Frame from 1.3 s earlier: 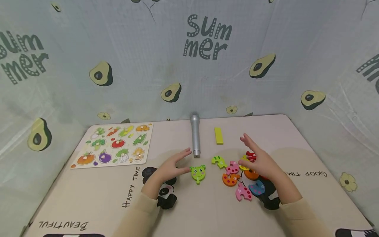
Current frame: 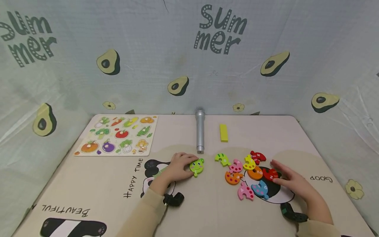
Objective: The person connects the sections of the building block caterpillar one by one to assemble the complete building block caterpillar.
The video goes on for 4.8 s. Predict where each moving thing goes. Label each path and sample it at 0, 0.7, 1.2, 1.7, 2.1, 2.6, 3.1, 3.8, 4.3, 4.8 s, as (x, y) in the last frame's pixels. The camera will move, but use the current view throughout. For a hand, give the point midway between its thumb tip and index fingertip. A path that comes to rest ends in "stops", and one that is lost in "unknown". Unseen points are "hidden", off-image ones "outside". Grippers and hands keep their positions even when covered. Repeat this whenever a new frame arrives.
red number 2 caterpillar block: (271, 174) (270, 173) (271, 173) (237, 167) (197, 172) (192, 173) stops
left hand: (194, 166) (187, 161) stops
right hand: (268, 168) (265, 173) (265, 172) (234, 167) (194, 171) (189, 173) stops

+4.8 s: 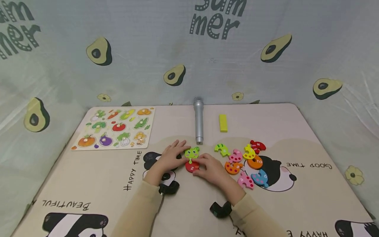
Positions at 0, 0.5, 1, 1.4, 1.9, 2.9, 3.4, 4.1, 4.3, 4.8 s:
orange dotted caterpillar block: (233, 168) (233, 168) (233, 168) (233, 168) (233, 168) (231, 170) (231, 171) (231, 173) (230, 173) (207, 172)
right hand: (189, 166) (218, 155) (249, 156) (251, 165) (236, 166) (230, 173) (228, 171) (225, 173) (225, 173) (201, 172)

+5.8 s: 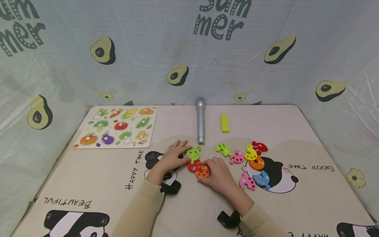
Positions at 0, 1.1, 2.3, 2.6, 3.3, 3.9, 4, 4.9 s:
pink dotted caterpillar block: (248, 182) (248, 182) (248, 182) (248, 182) (246, 182) (244, 181) (244, 181) (215, 161)
right hand: (197, 172) (251, 160) (256, 174) (255, 173) (244, 180) (236, 181) (237, 182) (209, 162)

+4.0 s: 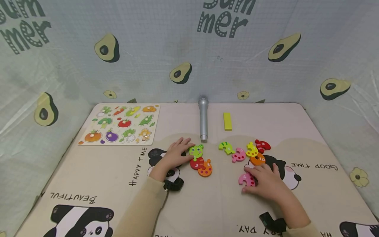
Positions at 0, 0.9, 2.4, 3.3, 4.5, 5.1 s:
pink dotted caterpillar block: (247, 179) (217, 159) (211, 160) stops
green striped caterpillar block: (226, 147) (226, 147) (226, 147) (227, 147) (219, 153) (218, 153)
right hand: (239, 180) (211, 160) (210, 157) (225, 148) (213, 153) (216, 153)

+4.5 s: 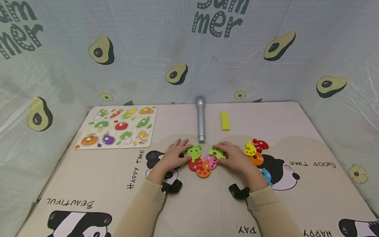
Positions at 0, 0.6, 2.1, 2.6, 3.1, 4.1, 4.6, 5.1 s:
blue caterpillar block: (266, 176) (266, 176) (266, 176) (266, 176) (266, 176) (256, 172) (226, 161) (225, 160)
right hand: (212, 153) (214, 154) (252, 148) (259, 151) (259, 162) (249, 171) (220, 161) (220, 159)

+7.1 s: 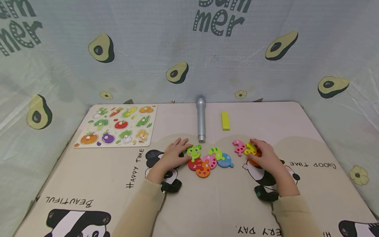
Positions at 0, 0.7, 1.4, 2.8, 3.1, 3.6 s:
yellow dotted caterpillar block: (250, 149) (250, 149) (239, 161) (235, 165) stops
right hand: (246, 147) (245, 147) (231, 161) (227, 165) stops

